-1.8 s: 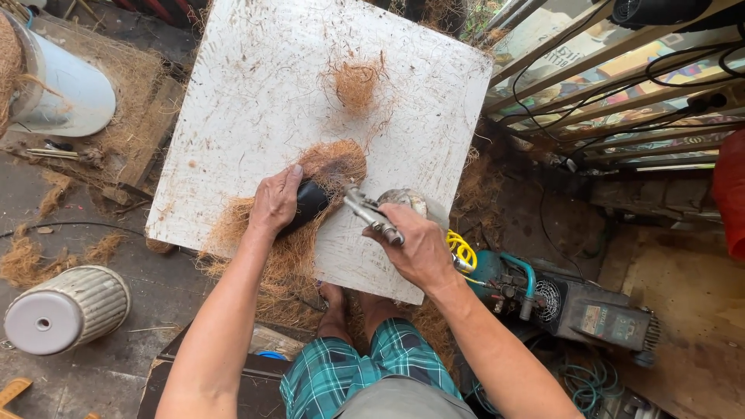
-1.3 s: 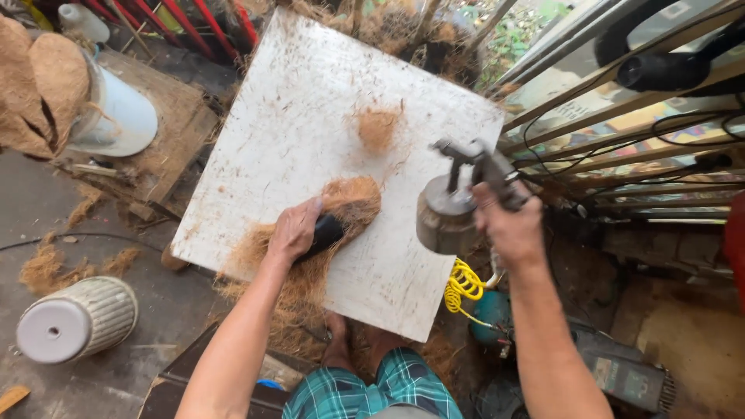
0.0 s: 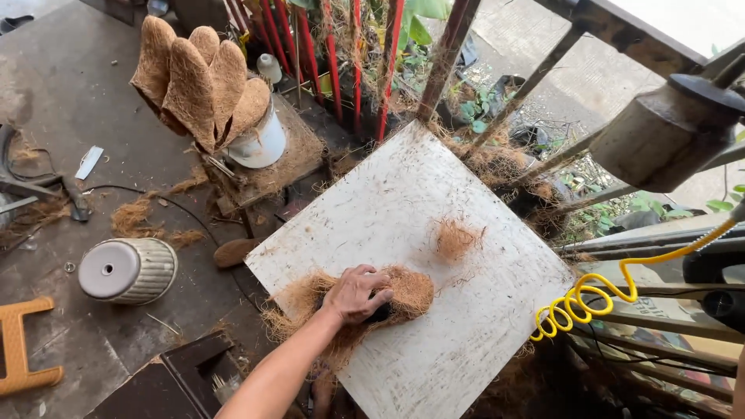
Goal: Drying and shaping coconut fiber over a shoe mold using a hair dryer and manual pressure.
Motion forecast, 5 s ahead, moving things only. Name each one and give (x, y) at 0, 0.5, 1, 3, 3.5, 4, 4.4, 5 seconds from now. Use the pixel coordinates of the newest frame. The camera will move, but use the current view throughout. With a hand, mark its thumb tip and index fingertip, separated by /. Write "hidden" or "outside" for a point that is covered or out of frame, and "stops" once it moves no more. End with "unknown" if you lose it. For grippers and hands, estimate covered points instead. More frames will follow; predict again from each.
black hair dryer: (726, 307) (726, 307) hidden hidden (630, 348) (464, 335) (458, 369) (450, 379)
left hand: (391, 292)/(387, 289) (391, 294)/(386, 287) (392, 294)/(390, 281) (393, 295)/(388, 286) (392, 304)/(387, 283) (388, 311)/(393, 282) (392, 330)/(393, 282) (391, 298)/(394, 294)

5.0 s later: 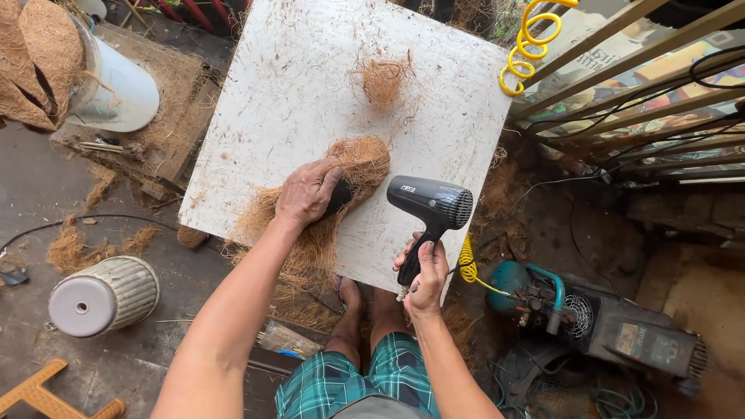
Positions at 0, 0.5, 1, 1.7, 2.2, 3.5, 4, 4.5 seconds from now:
black hair dryer: (431, 209) (425, 200) (426, 196) (423, 192) (422, 197) (423, 187) (438, 158) (426, 149)
left hand: (339, 168)/(344, 164) (334, 162)/(333, 177) (330, 167)/(336, 168) (328, 166)/(334, 170) (327, 166)/(334, 169) (332, 166)/(334, 176) (333, 164)/(340, 163) (334, 163)/(341, 162)
right hand: (429, 240)/(415, 236) (422, 233)/(408, 226) (423, 227)/(409, 223) (420, 225)/(406, 220) (420, 227)/(407, 223) (423, 217)/(409, 215) (441, 192)/(427, 190) (433, 182)/(419, 184)

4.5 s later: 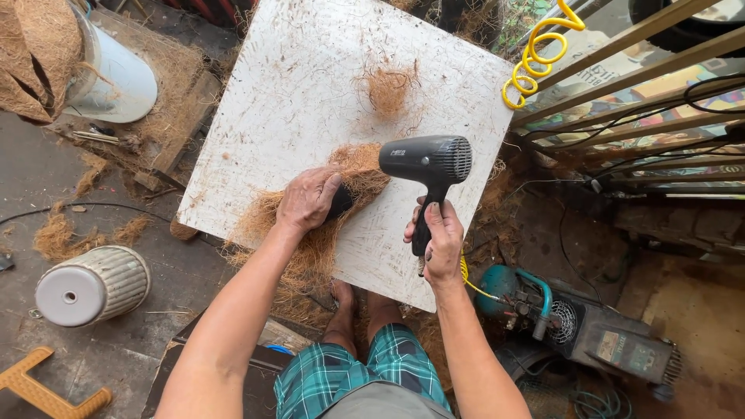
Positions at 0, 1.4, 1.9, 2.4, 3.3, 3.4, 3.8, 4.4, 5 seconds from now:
black hair dryer: (428, 168) (743, 92) outside outside outside outside (735, 5) (693, 30) (693, 30)
right hand: (434, 201)/(420, 200) (706, 105)/(700, 98) outside outside outside outside outside (403, 183)/(407, 174) (431, 55)/(429, 42)

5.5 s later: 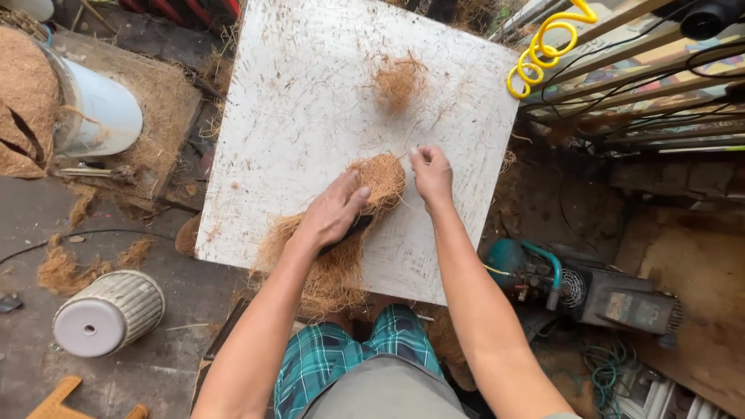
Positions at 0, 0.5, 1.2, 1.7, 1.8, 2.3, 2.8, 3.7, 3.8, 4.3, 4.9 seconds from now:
black shoe mold covered in coconut fiber: (361, 204) (365, 202) (361, 205) (361, 206) (362, 204) (368, 215) (379, 244) (369, 265) (370, 259) (363, 248) (354, 262)
thin loose fiber strand: (403, 180) (408, 178) (482, 139) (436, 170) stops
left hand: (372, 182)/(358, 173) (377, 178)/(363, 167) (375, 187)/(361, 170) (349, 161)/(348, 162) (347, 166)/(353, 165) (346, 182)/(356, 171) (355, 198)/(364, 161) (300, 188)/(345, 183) (314, 202)/(329, 177) (252, 190)/(305, 161) (306, 243)/(344, 227)
right hand: (415, 151)/(418, 150) (400, 149)/(401, 152) (487, 134)/(495, 135) (408, 198)/(409, 187) (407, 197)/(409, 186) (408, 193)/(400, 175) (398, 188)/(383, 176) (372, 196)/(345, 185) (373, 199)/(348, 187) (374, 189)/(361, 173) (362, 234)/(377, 180)

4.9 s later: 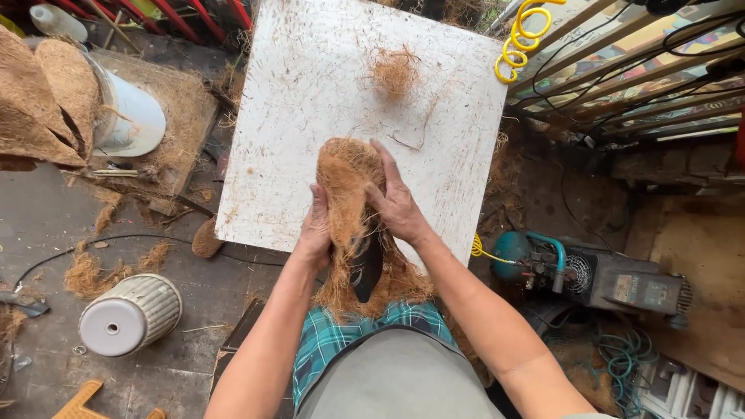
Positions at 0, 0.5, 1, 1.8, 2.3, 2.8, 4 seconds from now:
black shoe mold covered in coconut fiber: (355, 215) (378, 199) (385, 194) (391, 195) (391, 194) (399, 198) (406, 209)
left hand: (312, 191)/(346, 189) (377, 191)/(345, 185) (407, 233)/(354, 175) (385, 224)/(366, 173) (386, 230)/(359, 166) (383, 234)/(360, 161) (387, 248)/(386, 164)
right hand: (360, 181)/(373, 140) (383, 155)/(403, 143) (414, 156)/(413, 157) (380, 207)/(382, 181) (392, 197)/(394, 185) (421, 163)/(437, 150) (406, 198)/(396, 180)

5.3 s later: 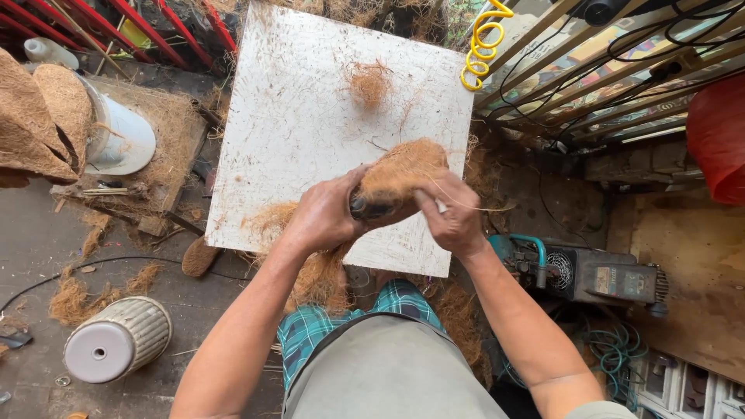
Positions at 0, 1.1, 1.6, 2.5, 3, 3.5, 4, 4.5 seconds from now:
black shoe mold covered in coconut fiber: (387, 192) (374, 189) (371, 187) (360, 167) (363, 160) (365, 152) (375, 191) (383, 207)
left hand: (363, 227)/(371, 162) (369, 221)/(358, 170) (373, 214)/(357, 167) (364, 198)/(335, 151) (372, 197)/(334, 148) (367, 201)/(340, 148) (350, 220)/(366, 166) (352, 234)/(371, 189)
right hand: (417, 189)/(406, 186) (411, 193)/(388, 186) (414, 193)/(386, 182) (395, 179)/(392, 137) (357, 214)/(357, 151) (374, 147)/(389, 89) (358, 173)/(353, 137) (354, 159)/(395, 176)

